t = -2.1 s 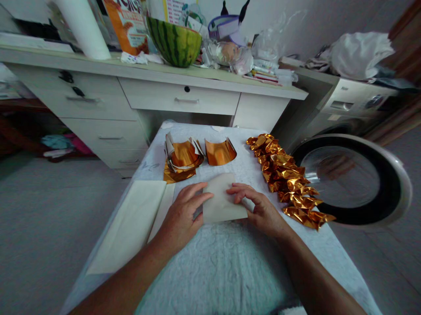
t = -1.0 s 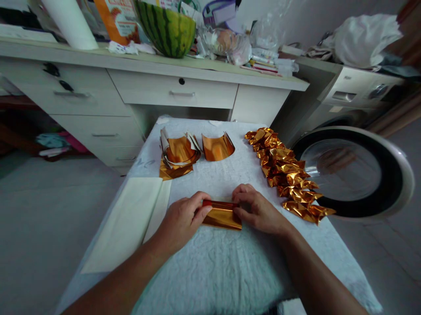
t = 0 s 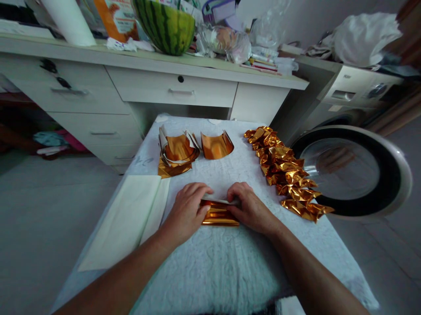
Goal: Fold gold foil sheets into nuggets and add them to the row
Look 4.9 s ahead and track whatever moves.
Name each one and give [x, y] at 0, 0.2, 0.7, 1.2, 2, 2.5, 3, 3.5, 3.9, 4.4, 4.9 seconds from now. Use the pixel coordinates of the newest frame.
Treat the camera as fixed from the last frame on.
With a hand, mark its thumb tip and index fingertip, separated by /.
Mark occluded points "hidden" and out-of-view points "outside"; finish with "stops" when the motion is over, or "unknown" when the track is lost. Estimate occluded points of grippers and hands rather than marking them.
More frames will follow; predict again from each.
gold foil sheet with white backing: [219, 214] [219, 209] [212, 201] [212, 201] [212, 201] [212, 203] [210, 207] [211, 207] [214, 206] [214, 205] [210, 205]
left hand: [205, 205]/[213, 196] [207, 202]/[209, 203] [202, 194]/[201, 198] [199, 193]/[199, 201] [200, 192]/[198, 201] [201, 195]/[199, 203] [196, 202]/[198, 200] [204, 205]/[214, 204] [210, 212]/[212, 209] [206, 213]/[218, 205] [210, 233]/[216, 211]
right hand: [232, 207]/[231, 204] [227, 204]/[226, 189] [219, 188]/[223, 191] [221, 186]/[223, 193] [225, 183]/[226, 190] [223, 186]/[225, 193] [221, 191]/[222, 198] [221, 192]/[222, 198] [222, 192]/[223, 188] [220, 193]/[217, 196] [216, 201]/[216, 196]

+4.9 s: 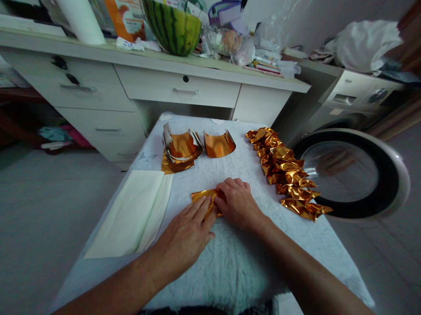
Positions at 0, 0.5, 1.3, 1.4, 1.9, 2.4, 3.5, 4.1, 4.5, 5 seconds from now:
left hand: [211, 229]/[217, 208] [192, 242]/[201, 226] [193, 241]/[200, 226] [193, 241]/[199, 226] [203, 248]/[205, 223] [195, 240]/[198, 225] [205, 220]/[205, 219] [204, 211]/[204, 218] [201, 209]/[199, 216] [201, 206]/[196, 212]
right hand: [217, 198]/[217, 193] [203, 214]/[216, 193] [229, 211]/[218, 192] [232, 209]/[219, 193] [208, 216]/[217, 193] [228, 211]/[218, 191] [225, 212]/[221, 215] [225, 208]/[225, 209] [226, 202]/[226, 208] [226, 202]/[227, 205]

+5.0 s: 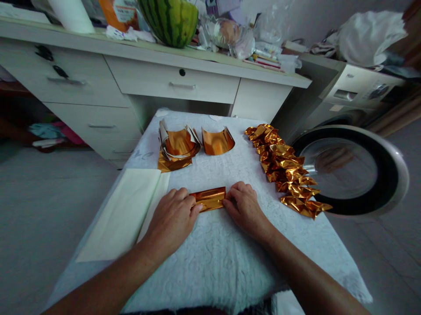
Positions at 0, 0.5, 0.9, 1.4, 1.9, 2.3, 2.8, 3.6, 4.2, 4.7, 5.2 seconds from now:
left hand: [199, 204]/[194, 211] [198, 205]/[193, 212] [197, 205]/[193, 212] [196, 206]/[193, 211] [195, 206]/[195, 207] [200, 214]/[207, 211] [195, 219]/[206, 215] [189, 231]/[203, 213] [187, 230]/[201, 215] [183, 231]/[194, 217] [186, 229]/[194, 217]
right hand: [224, 200]/[226, 203] [225, 201]/[227, 205] [225, 201]/[227, 204] [225, 202]/[227, 204] [226, 201]/[228, 197] [224, 200]/[220, 206] [214, 204]/[218, 204] [207, 203]/[217, 201] [222, 203]/[229, 194] [229, 202]/[231, 194] [228, 201]/[223, 190]

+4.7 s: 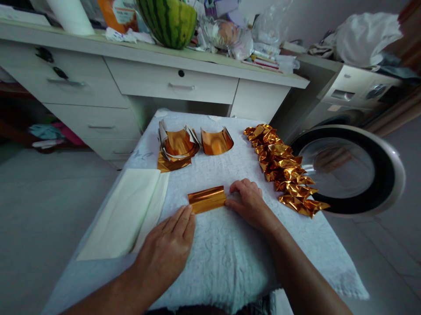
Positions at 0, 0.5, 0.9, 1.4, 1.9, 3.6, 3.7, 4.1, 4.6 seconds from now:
gold foil sheet with white backing: [207, 199] [207, 200] [207, 202] [209, 194] [215, 187] [209, 183] [209, 185] [211, 200] [211, 205]
left hand: [183, 230]/[193, 217] [186, 228]/[194, 216] [186, 229]/[194, 220] [200, 201]/[198, 186] [202, 188]/[207, 186] [200, 190]/[199, 190] [200, 190]/[201, 189] [197, 192]/[190, 181] [196, 201]/[200, 201]
right hand: [228, 201]/[230, 193] [227, 201]/[223, 190] [224, 201]/[225, 198] [227, 192]/[231, 195] [229, 191]/[227, 193] [226, 188]/[231, 183] [223, 190]/[226, 183] [222, 189]/[229, 182] [223, 197]/[222, 198]

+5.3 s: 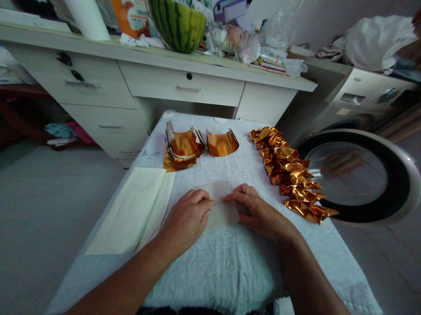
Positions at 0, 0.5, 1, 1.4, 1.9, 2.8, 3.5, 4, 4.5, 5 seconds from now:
gold foil sheet with white backing: [218, 206] [217, 205] [213, 202] [209, 200] stops
left hand: [208, 210]/[217, 209] [208, 211]/[217, 208] [201, 212]/[209, 205] [192, 207]/[208, 201] [200, 204]/[204, 194] [199, 204]/[198, 191] stops
right hand: [240, 214]/[224, 203] [233, 219]/[219, 209] [223, 210]/[222, 218] [223, 202]/[222, 206] [224, 203]/[222, 204] [225, 202]/[223, 203] [223, 198]/[224, 200] stops

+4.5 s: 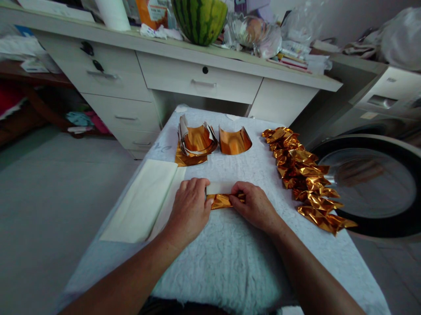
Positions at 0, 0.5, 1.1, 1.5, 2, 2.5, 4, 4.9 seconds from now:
left hand: [207, 198]/[209, 190] [207, 199]/[211, 189] [207, 200]/[211, 190] [207, 199]/[211, 191] [213, 200]/[218, 203] [221, 223]/[220, 205] stops
right hand: [233, 198]/[233, 200] [232, 197]/[233, 199] [233, 198]/[233, 200] [233, 197]/[233, 199] [232, 198]/[233, 199] [233, 198]/[233, 199] [235, 196]/[235, 191] [232, 201]/[223, 202]

